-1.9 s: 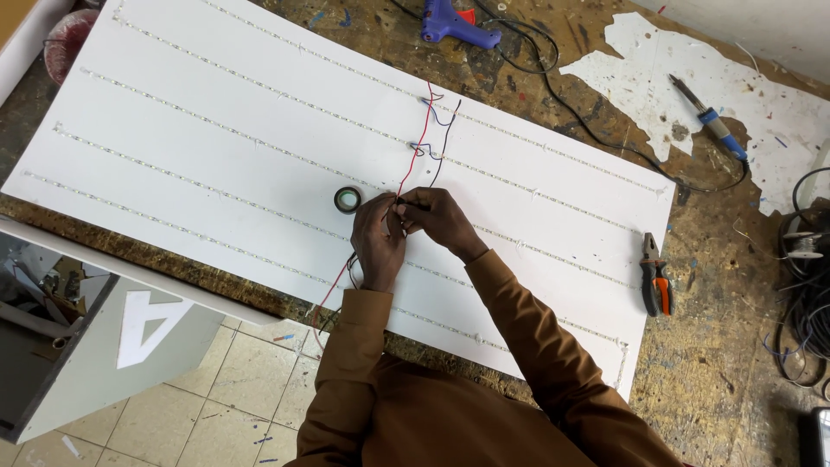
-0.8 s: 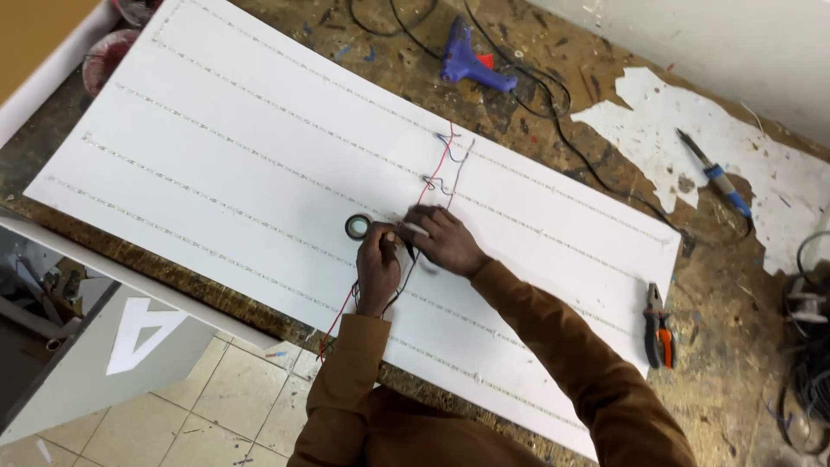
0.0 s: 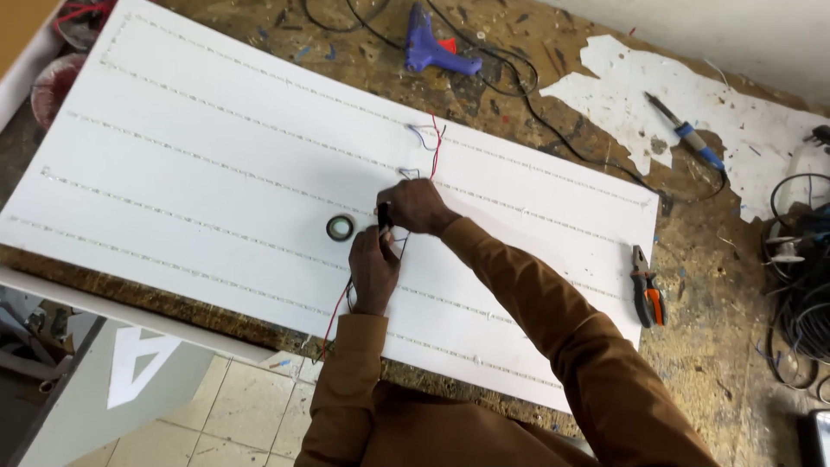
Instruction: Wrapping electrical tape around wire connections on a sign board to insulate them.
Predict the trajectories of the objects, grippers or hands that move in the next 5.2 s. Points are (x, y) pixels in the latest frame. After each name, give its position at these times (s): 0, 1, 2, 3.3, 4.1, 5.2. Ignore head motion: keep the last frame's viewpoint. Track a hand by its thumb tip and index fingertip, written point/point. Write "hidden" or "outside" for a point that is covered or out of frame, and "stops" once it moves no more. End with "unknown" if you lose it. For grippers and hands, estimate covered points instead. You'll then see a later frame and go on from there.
strip of black tape: (384, 215) (393, 214) (388, 218) (385, 220) (388, 226) (400, 223)
right hand: (390, 209)/(385, 206) (413, 214)/(393, 203) (392, 214)/(387, 216) (410, 206)/(384, 191) (394, 212)/(391, 211) (416, 224)/(390, 205)

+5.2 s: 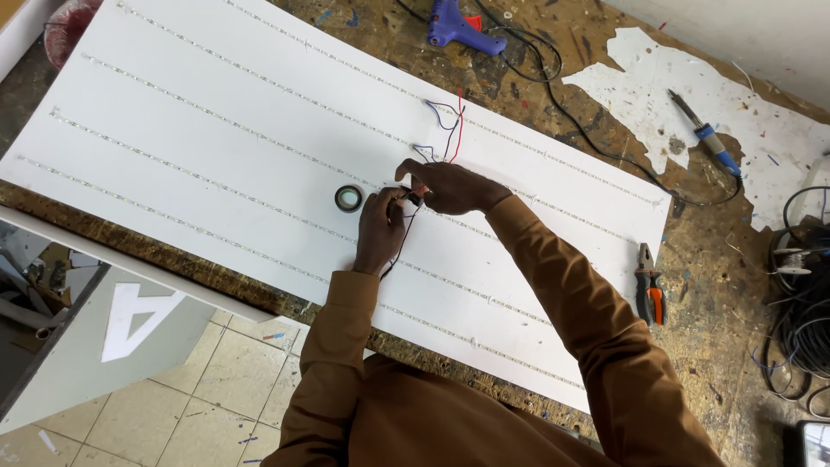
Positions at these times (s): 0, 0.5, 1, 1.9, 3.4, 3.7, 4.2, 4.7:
strip of black tape: (411, 196) (406, 198) (398, 176) (419, 205) (399, 187) (400, 181) (405, 192) (410, 200)
right hand: (427, 197)/(402, 176) (414, 200)/(404, 194) (401, 176)/(399, 176) (428, 190)/(403, 179) (408, 192)/(396, 176) (410, 188)/(400, 174) (420, 194)/(420, 198) (412, 194)/(416, 199)

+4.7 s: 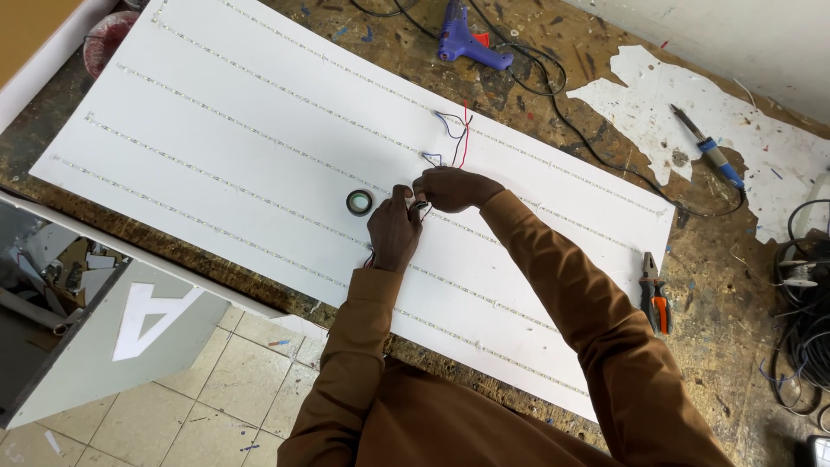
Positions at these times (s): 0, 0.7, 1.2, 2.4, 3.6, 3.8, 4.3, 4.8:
strip of black tape: (419, 202) (395, 191) (410, 197) (401, 190) (413, 196) (413, 193) (414, 197) (406, 197)
left hand: (413, 205)/(409, 194) (404, 192)/(409, 209) (402, 208)/(408, 199) (408, 212)/(410, 203) (402, 207)/(414, 205) (403, 208)/(413, 205) (402, 202)/(413, 195) (402, 199)/(412, 200)
right hand: (421, 197)/(424, 203) (412, 196)/(416, 192) (411, 203)/(416, 195) (409, 193)/(410, 195) (416, 192)/(416, 194) (416, 186)/(416, 188) (423, 190)/(409, 162) (414, 200)/(414, 201)

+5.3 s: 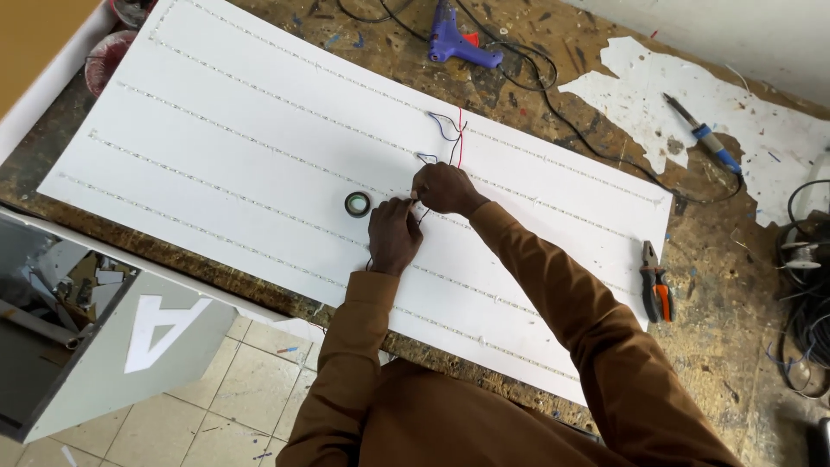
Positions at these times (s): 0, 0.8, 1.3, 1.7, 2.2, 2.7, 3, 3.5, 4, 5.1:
roll of black electrical tape: (357, 204) (357, 204) (357, 204) (357, 204) (357, 204) (357, 204) (357, 204) (359, 203) (383, 202) (407, 213)
left hand: (408, 212)/(414, 204) (406, 199)/(414, 197) (417, 208)/(415, 205) (414, 208)/(418, 200) (415, 204)/(420, 205) (410, 205)/(413, 196) (407, 206)/(410, 209) (358, 222)/(359, 212) (379, 213)/(385, 216) (404, 229)/(407, 225)
right hand: (420, 192)/(415, 194) (418, 199)/(419, 197) (417, 195)/(421, 198) (420, 190)/(416, 191) (419, 204)/(419, 203) (419, 203)/(415, 203) (416, 204)/(417, 205) (432, 190)/(423, 181) (410, 222)/(406, 215) (429, 228)/(423, 224)

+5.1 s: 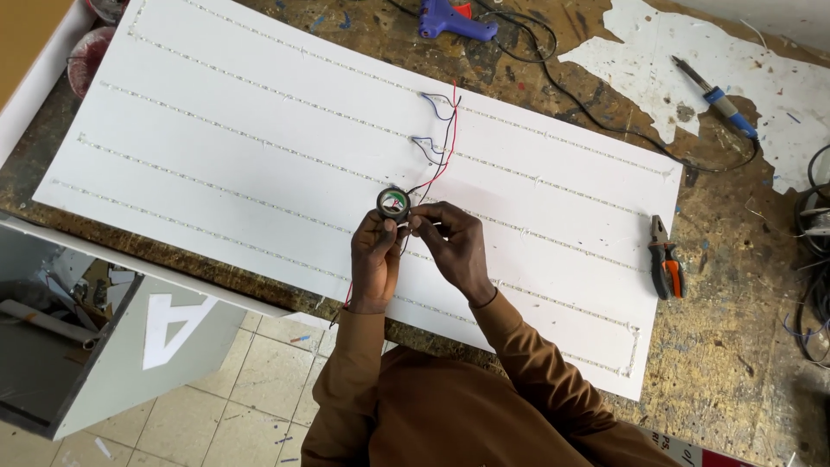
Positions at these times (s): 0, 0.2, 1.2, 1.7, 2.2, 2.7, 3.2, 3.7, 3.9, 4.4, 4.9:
roll of black electrical tape: (393, 204) (396, 204) (398, 210) (408, 212) (391, 222) (376, 208) (411, 208) (384, 226) (384, 225) (296, 145) (351, 194)
strip of black tape: hidden hidden hidden hidden (428, 222) (427, 221) (428, 194) (405, 231) (404, 235) (421, 258) (454, 232)
left hand: (391, 220)/(395, 215) (397, 222)/(400, 215) (388, 221)/(395, 223) (404, 228)/(398, 221) (387, 215)/(379, 204) (386, 206)/(403, 209) (421, 199)/(437, 196) (399, 228)/(404, 200) (401, 224)/(404, 211) (304, 135)/(299, 144) (358, 192)/(338, 172)
right hand: (415, 219)/(409, 215) (415, 219)/(412, 213) (423, 225)/(419, 219) (428, 219)/(424, 219) (446, 220)/(443, 225) (455, 224)/(449, 227) (420, 235)/(402, 203) (393, 236)/(385, 227) (396, 236)/(391, 238) (413, 232)/(409, 243) (450, 225)/(444, 211)

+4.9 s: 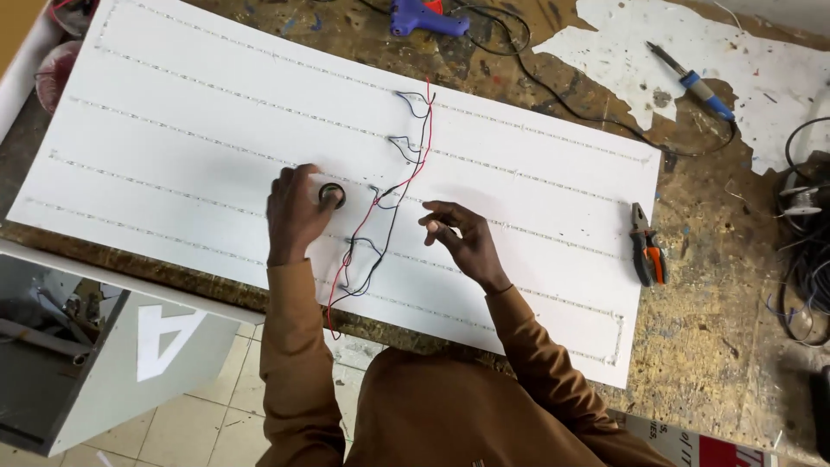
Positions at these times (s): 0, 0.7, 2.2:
strip of black tape: (433, 230) (410, 239) (404, 218)
left hand: (337, 194)/(316, 175) (407, 228)/(411, 237) (384, 213)/(379, 207)
right hand: (428, 223)/(422, 209) (407, 245)/(409, 198) (392, 202)/(390, 202)

